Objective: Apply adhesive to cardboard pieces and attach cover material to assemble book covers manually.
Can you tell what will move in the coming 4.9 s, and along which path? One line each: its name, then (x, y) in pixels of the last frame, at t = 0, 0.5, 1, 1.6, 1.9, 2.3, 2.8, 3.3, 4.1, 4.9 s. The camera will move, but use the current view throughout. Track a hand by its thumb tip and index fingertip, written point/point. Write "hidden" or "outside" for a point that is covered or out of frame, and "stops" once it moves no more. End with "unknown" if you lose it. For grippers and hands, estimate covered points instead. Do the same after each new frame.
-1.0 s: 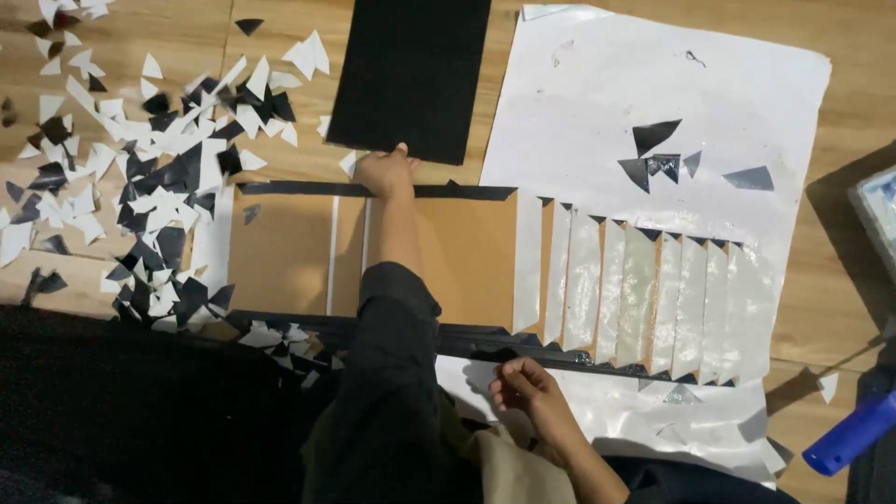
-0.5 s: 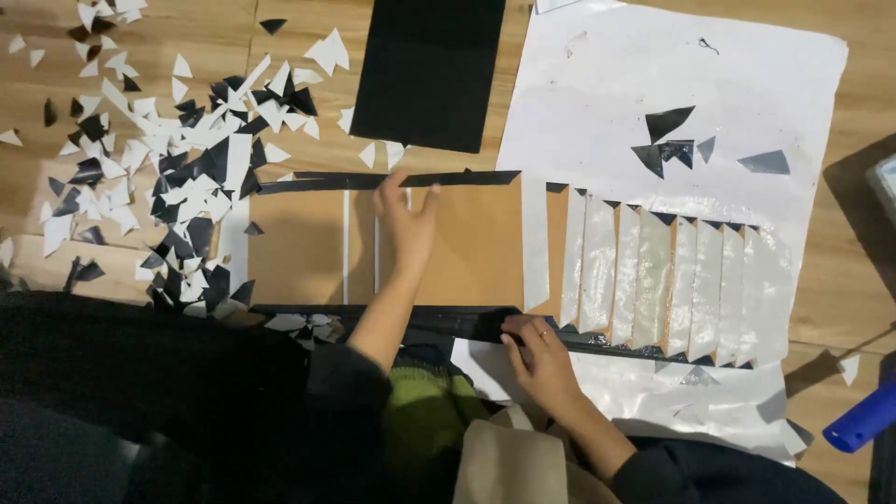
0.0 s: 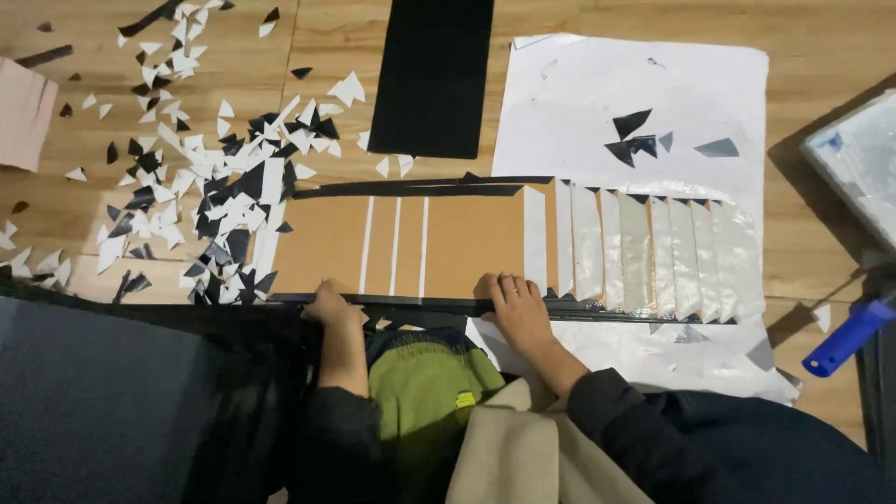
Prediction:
black book cover with cardboard lining: (399, 249) (401, 169) (524, 207) (529, 189) (599, 5) (447, 16) (435, 68) (448, 49) stops
black book cover with cardboard lining: hidden (421, 228) (421, 228) (421, 228) (421, 228) (421, 228) (421, 228) (428, 232) (415, 191) (520, 228)
left hand: (328, 273)/(322, 278) (444, 254)/(431, 237) (440, 226)/(440, 218) (454, 220)/(441, 222) outside (433, 51)/(425, 57) (435, 145)/(433, 155) (382, 239)/(345, 251) (403, 276)/(380, 266) (461, 261)/(452, 259)
right hand: (486, 316)/(491, 277) (501, 293)/(501, 260) (505, 281)/(509, 261) (521, 280)/(525, 260) (533, 315)/(526, 308) (533, 301)/(525, 301) (530, 306)/(522, 305) (505, 307)/(512, 261) (532, 301)/(531, 260) (499, 298)/(502, 280)

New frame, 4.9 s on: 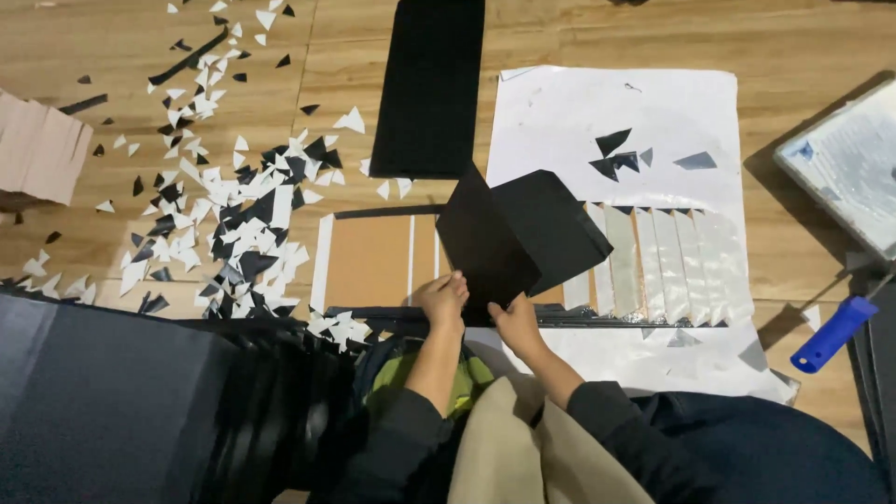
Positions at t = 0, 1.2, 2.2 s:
black book cover with cardboard lining: (515, 241) (443, 64) (434, 109)
black book cover with cardboard lining: (420, 260) (420, 260) (443, 268)
left hand: (460, 274)/(452, 273) (424, 64)/(417, 69) (373, 293)/(347, 314)
right hand: (496, 307)/(499, 290) (516, 289)/(511, 286) (506, 322)/(503, 286)

